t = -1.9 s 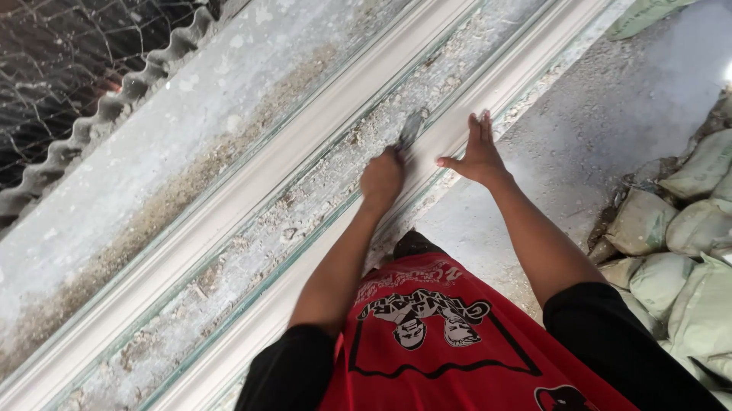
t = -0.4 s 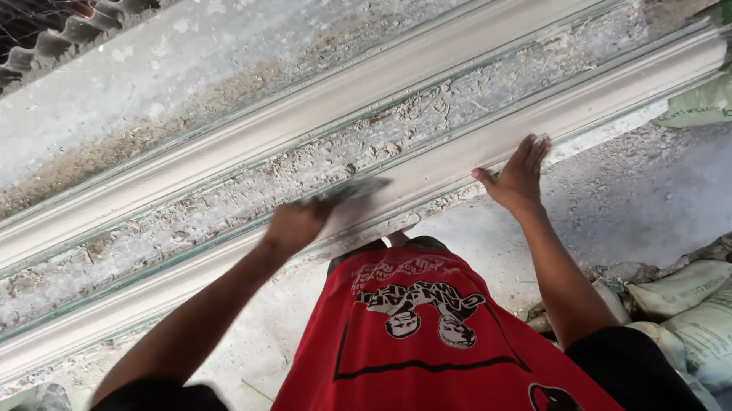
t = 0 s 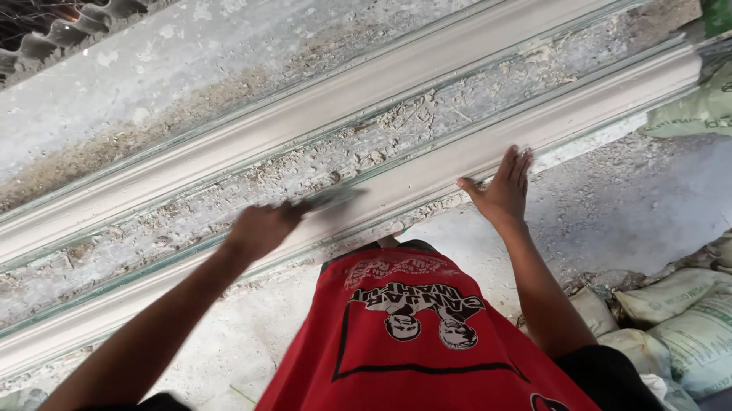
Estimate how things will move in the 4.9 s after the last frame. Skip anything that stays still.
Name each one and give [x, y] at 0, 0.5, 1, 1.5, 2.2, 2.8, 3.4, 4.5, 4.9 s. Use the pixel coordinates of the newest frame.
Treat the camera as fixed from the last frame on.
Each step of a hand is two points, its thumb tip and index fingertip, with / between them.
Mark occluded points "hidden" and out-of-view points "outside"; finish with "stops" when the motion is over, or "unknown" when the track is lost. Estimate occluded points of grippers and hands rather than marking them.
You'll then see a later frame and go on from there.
small metal putty knife: [324, 200] [443, 149] [427, 159] [353, 176] [459, 126] [255, 212] [456, 121] [515, 137] [453, 169]
left hand: [299, 218]/[309, 202] [417, 168]/[422, 155] [402, 179]/[413, 164] [335, 195]/[335, 185] [446, 140]/[436, 143] [242, 228]/[242, 220] [443, 138]/[427, 138] [486, 153]/[495, 135] [426, 184]/[441, 167]
right hand: [457, 182]/[518, 147] [455, 182]/[515, 146] [456, 182]/[516, 147] [455, 181]/[515, 146] [454, 182]/[513, 144] [457, 174]/[515, 138] [459, 172]/[517, 136] [591, 132]/[658, 101] [586, 134]/[655, 103]

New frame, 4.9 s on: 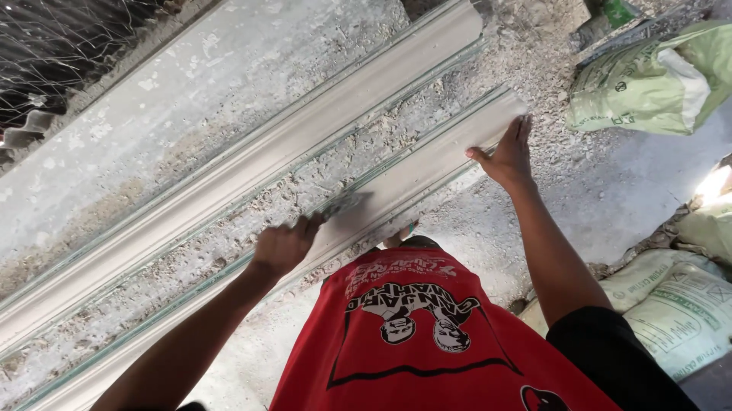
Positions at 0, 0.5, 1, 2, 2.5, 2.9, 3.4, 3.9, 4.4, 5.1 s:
small metal putty knife: [332, 209] [357, 186] [427, 144] [312, 207] [390, 162] [415, 156] [474, 117] [399, 157] [470, 117] [491, 116]
left hand: [307, 228]/[319, 209] [338, 206]/[344, 191] [411, 161]/[414, 152] [297, 232]/[297, 215] [379, 179]/[374, 179] [396, 182]/[397, 156] [463, 135]/[456, 123] [384, 175]/[383, 154] [448, 133]/[454, 115] [469, 153]/[484, 118]
right hand: [467, 152]/[524, 115] [464, 153]/[523, 118] [458, 152]/[515, 115] [454, 158]/[511, 121] [460, 161]/[518, 130] [460, 169]/[513, 136] stops

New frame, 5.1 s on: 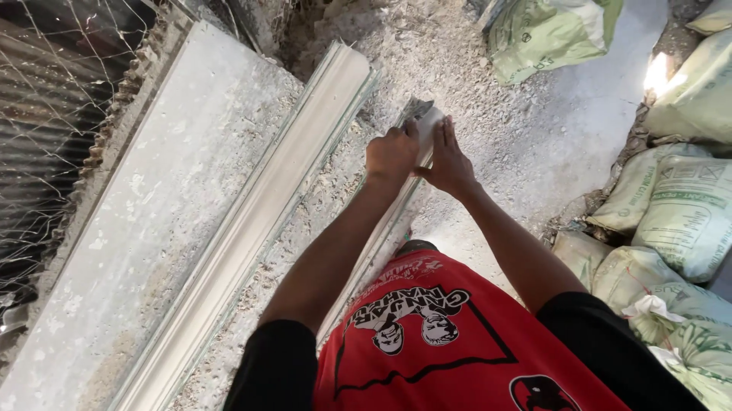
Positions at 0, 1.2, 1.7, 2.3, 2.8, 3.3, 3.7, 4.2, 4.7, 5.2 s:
small metal putty knife: [412, 115] [402, 171] [398, 152] [406, 122] [315, 230] [188, 398] outside outside outside outside
left hand: [410, 158]/[407, 120] [385, 215]/[391, 185] [393, 182]/[387, 159] [405, 142]/[393, 125] [304, 262]/[300, 238] outside outside outside outside outside
right hand: [411, 176]/[443, 121] [418, 183]/[457, 127] [412, 181]/[451, 125] [416, 184]/[451, 125] [392, 173]/[427, 116] [333, 206]/[353, 166] [203, 355]/[199, 344] outside outside outside

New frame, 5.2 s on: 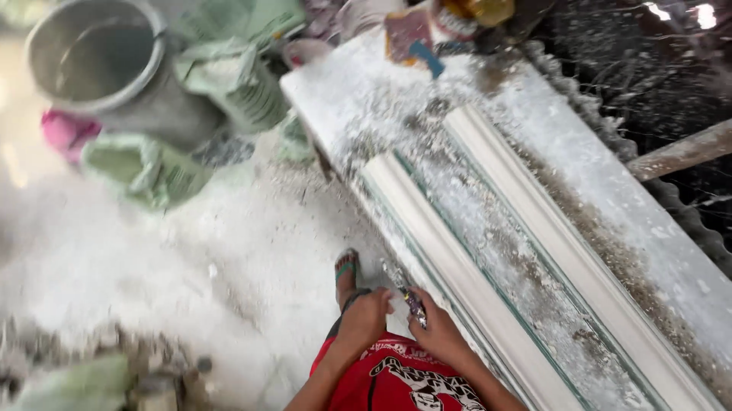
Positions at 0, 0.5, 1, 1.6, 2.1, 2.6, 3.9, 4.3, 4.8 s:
small metal putty knife: [411, 299] [382, 258] [377, 245] [379, 244] [364, 226] [371, 238] [366, 203] [292, 63] [311, 52]
left hand: [383, 301]/[389, 299] [347, 251]/[363, 221] [358, 234]/[365, 216] [357, 225]/[358, 217] [347, 219]/[351, 204] [353, 229]/[357, 210] [355, 221]/[362, 227] [301, 88]/[295, 77] [311, 77]/[304, 43]
right hand: [410, 318]/[413, 287] [379, 268]/[383, 246] [378, 258]/[382, 234] [375, 251]/[379, 230] [364, 242]/[368, 220] [375, 253]/[378, 228] [356, 239]/[371, 217] [362, 247]/[373, 234] [366, 258]/[376, 252]

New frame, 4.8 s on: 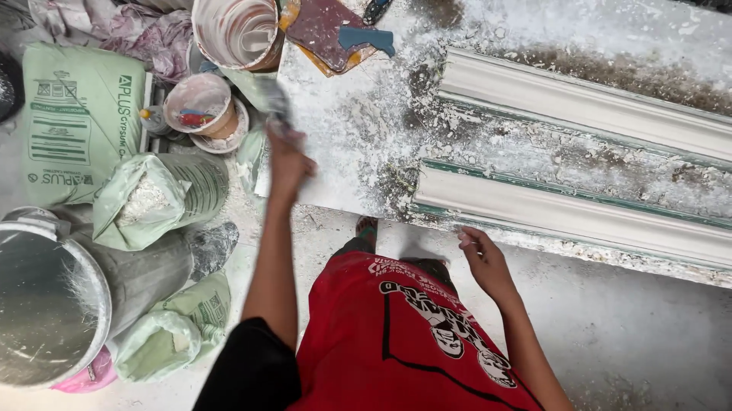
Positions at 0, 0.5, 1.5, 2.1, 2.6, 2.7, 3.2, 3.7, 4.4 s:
small metal putty knife: [280, 116] [283, 144] [474, 218] [520, 216] [526, 209] [552, 205] [451, 244] [550, 211] [648, 245]
left hand: [299, 138]/[267, 113] [285, 157]/[291, 154] [458, 228]/[464, 217] [500, 226]/[508, 215] [507, 220]/[515, 209] [536, 215]/[542, 201] [425, 256]/[442, 237] [533, 214]/[532, 212] [627, 238]/[626, 236]
right hand: [461, 242]/[462, 229] [478, 253]/[476, 244] [508, 231]/[521, 218] [503, 225]/[507, 211] [502, 230]/[496, 212] [499, 232]/[492, 216] [508, 229]/[535, 223] [500, 237]/[530, 231] [594, 268]/[592, 262]

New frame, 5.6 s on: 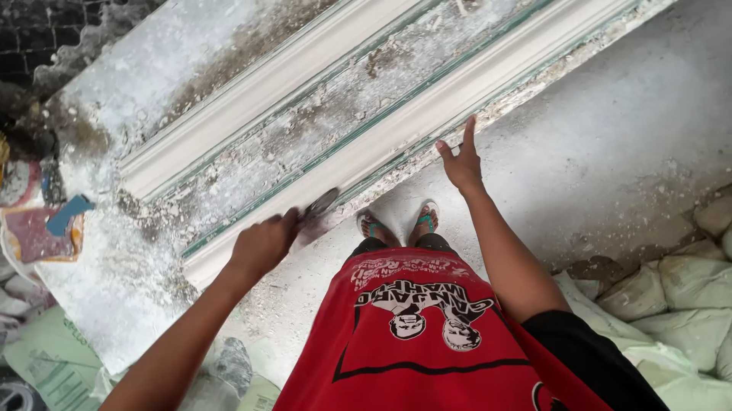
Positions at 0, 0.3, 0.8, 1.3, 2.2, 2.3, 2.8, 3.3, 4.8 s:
small metal putty knife: [317, 209] [409, 152] [310, 243] [451, 132] [533, 94] [527, 97] [431, 161] [458, 157] [612, 88]
left hand: [302, 227]/[300, 212] [390, 172]/[387, 166] [296, 274]/[301, 249] [437, 150]/[440, 139] [508, 116]/[519, 96] [502, 116]/[513, 97] [419, 182]/[418, 160] [441, 171]/[445, 149] [574, 107]/[585, 94]
right hand: [437, 142]/[476, 114] [440, 145]/[478, 118] [436, 148]/[485, 123] [442, 153]/[492, 143] [451, 179]/[480, 158] [470, 188]/[475, 165] [609, 93]/[631, 65] [569, 99]/[605, 70] [573, 140]/[568, 122]

